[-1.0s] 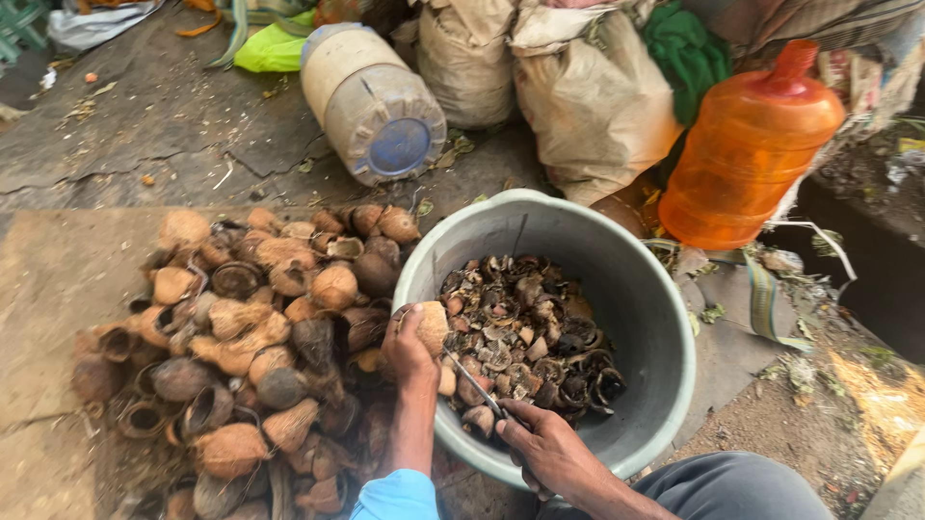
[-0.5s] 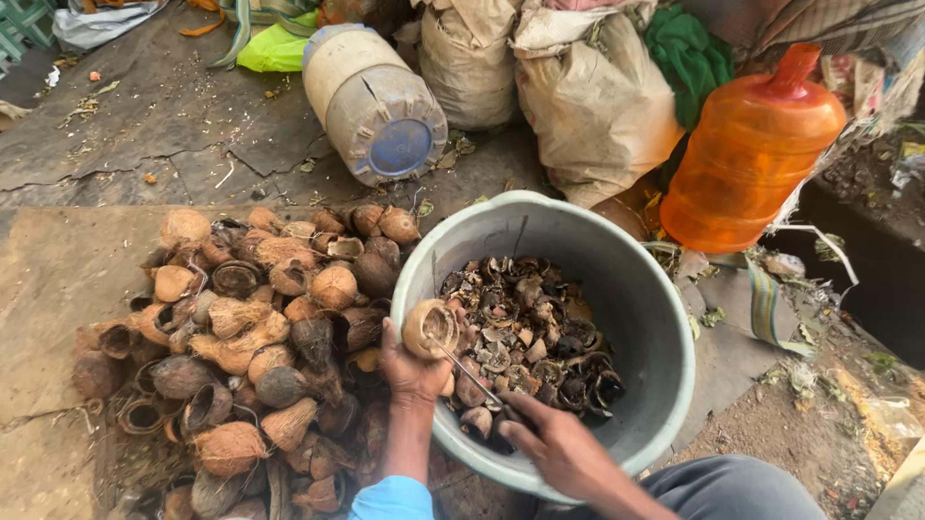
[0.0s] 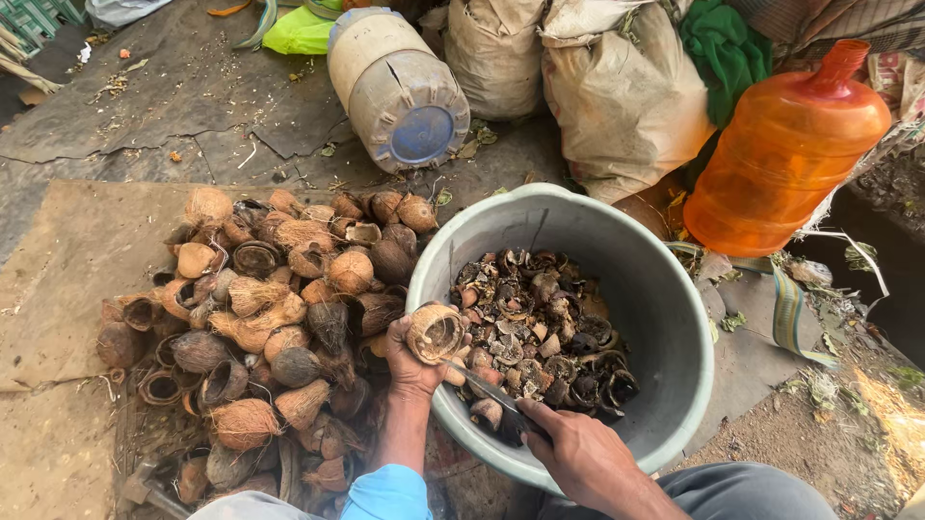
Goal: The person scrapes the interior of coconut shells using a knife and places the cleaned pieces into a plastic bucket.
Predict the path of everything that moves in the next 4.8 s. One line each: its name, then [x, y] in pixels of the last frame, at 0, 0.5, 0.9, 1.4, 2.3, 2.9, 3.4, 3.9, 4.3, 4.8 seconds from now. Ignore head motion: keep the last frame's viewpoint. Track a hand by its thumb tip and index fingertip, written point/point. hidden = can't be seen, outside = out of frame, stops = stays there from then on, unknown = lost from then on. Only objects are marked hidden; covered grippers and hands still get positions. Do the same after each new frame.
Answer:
half coconut shell: [435, 334] [448, 337] [448, 334] [443, 334] [452, 333] [467, 338] [450, 333] [449, 336] [446, 328] [466, 319]
left hand: [405, 318]/[438, 302] [425, 320]/[445, 308] [429, 311]/[434, 303] [432, 311]/[446, 301] [430, 306]/[465, 303] [457, 314]/[467, 307] [438, 309]/[447, 300] [437, 318]/[444, 305] [443, 313]/[437, 307] [469, 309]/[445, 298]
right hand: [524, 438]/[517, 400] [513, 441]/[511, 410] [506, 427]/[502, 406] [534, 411]/[522, 400] [535, 427]/[524, 399] [507, 420]/[506, 401] [513, 404]/[506, 381] [516, 405]/[502, 386] [511, 413]/[504, 379] [491, 408]/[482, 403]

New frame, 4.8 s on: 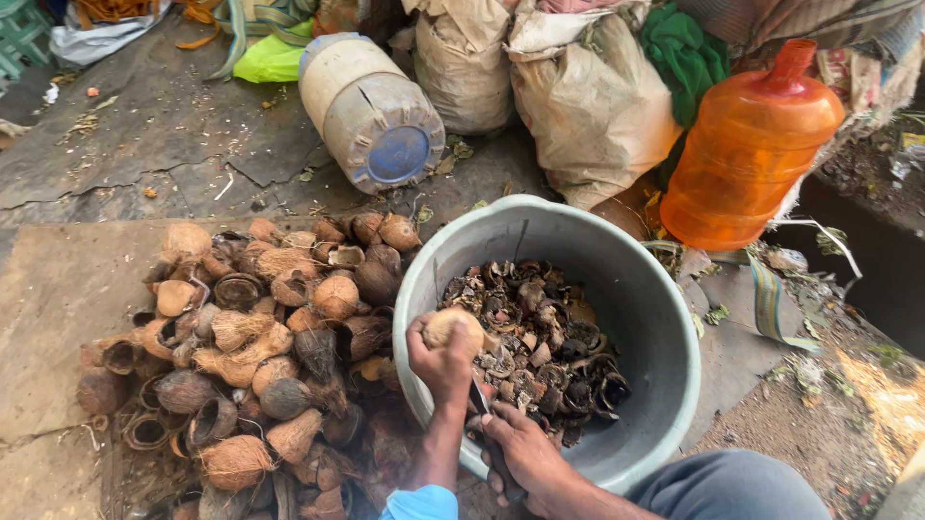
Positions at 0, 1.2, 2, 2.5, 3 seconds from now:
half coconut shell: [452, 331] [441, 338] [439, 321] [417, 313] hidden
knife with dark handle: [484, 412] [489, 405] [475, 393] [500, 366] [521, 327]
left hand: [455, 321]/[431, 312] [420, 320]/[433, 312] [410, 309]/[430, 301] [381, 299]/[411, 289] [253, 335]/[259, 316]
right hand: [481, 418]/[473, 414] [507, 439]/[501, 407] [480, 424]/[480, 407] [502, 393]/[497, 380] [512, 362]/[518, 350]

